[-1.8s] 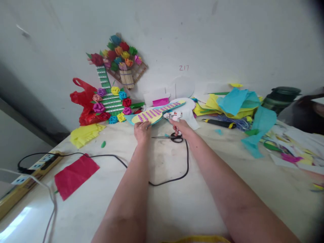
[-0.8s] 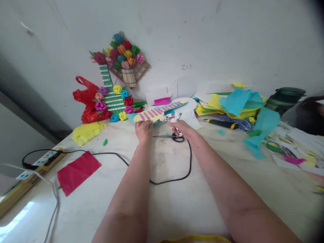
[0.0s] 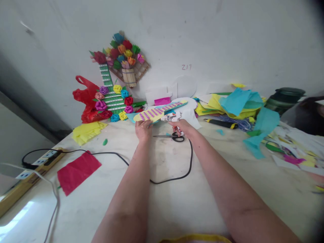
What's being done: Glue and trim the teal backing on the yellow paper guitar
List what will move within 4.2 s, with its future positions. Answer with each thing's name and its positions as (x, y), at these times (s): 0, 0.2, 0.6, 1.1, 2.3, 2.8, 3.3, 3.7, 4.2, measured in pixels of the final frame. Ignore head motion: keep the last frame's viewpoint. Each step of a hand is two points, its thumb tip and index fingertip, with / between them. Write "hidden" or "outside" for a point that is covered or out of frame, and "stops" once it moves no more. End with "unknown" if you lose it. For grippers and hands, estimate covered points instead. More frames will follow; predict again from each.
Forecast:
right hand: (169, 123)/(173, 127) (170, 123)/(175, 126) (171, 122)/(175, 126) (171, 120)/(172, 123) (165, 120)/(166, 124) (163, 120)/(163, 124) (161, 121)/(161, 125) (162, 122)/(162, 125) (167, 118)/(166, 122)

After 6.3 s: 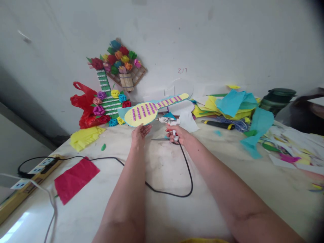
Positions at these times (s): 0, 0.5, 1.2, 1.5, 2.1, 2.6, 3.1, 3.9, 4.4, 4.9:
yellow paper guitar with teal backing: (151, 109) (152, 110) (153, 111) (153, 112) (153, 112) (153, 111) (153, 112) (149, 111) (150, 116) (149, 117)
white hot glue gun: (172, 124) (173, 122) (175, 120) (175, 120) (175, 120) (174, 119) (175, 119) (175, 120) (180, 116) (172, 114)
left hand: (143, 124)/(145, 124) (144, 125)/(146, 124) (143, 125)/(145, 125) (143, 126)/(145, 125) (143, 126)/(146, 125) (144, 125)/(146, 125) (144, 126)/(147, 125) (144, 125)/(146, 124) (163, 122)/(165, 132) (171, 125)/(170, 129)
right hand: (166, 127)/(167, 130) (168, 124)/(170, 129) (171, 121)/(170, 126) (170, 121)/(170, 126) (169, 121)/(170, 126) (168, 122)/(170, 125) (169, 122)/(171, 126) (170, 122)/(170, 127) (177, 114)/(173, 120) (168, 119)/(165, 120)

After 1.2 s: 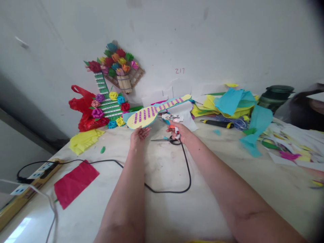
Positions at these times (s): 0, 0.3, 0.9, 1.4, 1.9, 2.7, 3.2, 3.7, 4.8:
yellow paper guitar with teal backing: (151, 112) (151, 113) (151, 113) (151, 113) (152, 113) (147, 112) (149, 118) stops
white hot glue gun: (174, 120) (174, 120) (173, 120) (172, 119) (173, 120) (173, 121) (178, 117) (170, 115) (162, 116)
left hand: (141, 127)/(144, 126) (142, 127)/(144, 127) (142, 127)/(145, 126) (143, 127)/(145, 126) (143, 127)/(146, 127) (143, 126)/(145, 126) (162, 123)/(164, 133) (169, 126)/(169, 130) (161, 130)/(160, 134)
right hand: (169, 121)/(169, 126) (168, 122)/(169, 127) (168, 121)/(169, 127) (167, 122)/(169, 126) (168, 123)/(169, 127) (168, 122)/(169, 128) (175, 115)/(171, 120) (167, 119)/(164, 121) (175, 121)/(180, 128)

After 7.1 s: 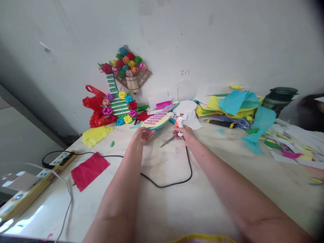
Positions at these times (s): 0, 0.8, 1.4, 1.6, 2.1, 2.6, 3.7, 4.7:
yellow paper guitar with teal backing: (160, 116) (169, 117) (166, 116) (163, 115) (163, 117) (162, 114) (161, 115) (161, 120)
white hot glue gun: (179, 119) (185, 119) (184, 118) (183, 117) (185, 118) (184, 119) (186, 127) (186, 136)
left hand: (149, 129)/(151, 128) (165, 134)/(167, 132) (158, 128)/(161, 127) (153, 125)/(154, 125) (151, 126)/(154, 125) (149, 125)/(152, 125) (165, 129)/(166, 129) (159, 134)/(161, 132)
right hand: (175, 128)/(175, 127) (177, 127)/(179, 127) (177, 122)/(178, 125) (177, 123)/(177, 124) (178, 123)/(178, 124) (177, 124)/(177, 125) (180, 128)/(179, 132) (181, 139)/(182, 142)

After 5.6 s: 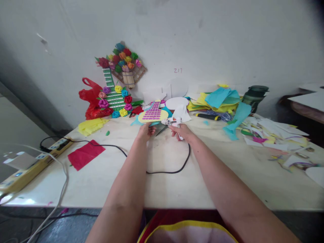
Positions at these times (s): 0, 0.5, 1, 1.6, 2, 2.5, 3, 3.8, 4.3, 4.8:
yellow paper guitar with teal backing: (153, 112) (155, 113) (156, 113) (155, 112) (154, 112) (153, 114) (147, 110) (147, 114) stops
white hot glue gun: (174, 124) (184, 118) (186, 124) (187, 127) stops
left hand: (151, 123)/(155, 123) (153, 123)/(154, 123) (155, 123)/(157, 123) (153, 125)/(158, 126) (152, 126)/(157, 128) (139, 126)/(141, 126) (142, 123)/(141, 125) (143, 124)/(141, 124) (138, 124)/(137, 126) (136, 126)/(134, 126)
right hand: (168, 126)/(171, 130) (179, 121)/(184, 124) (187, 130)/(190, 127) (161, 123)/(161, 125) (158, 123)/(157, 123) (163, 124)/(164, 123) (162, 124)/(165, 122) (166, 121)/(166, 123) (168, 127)/(167, 127) (167, 127)/(164, 128)

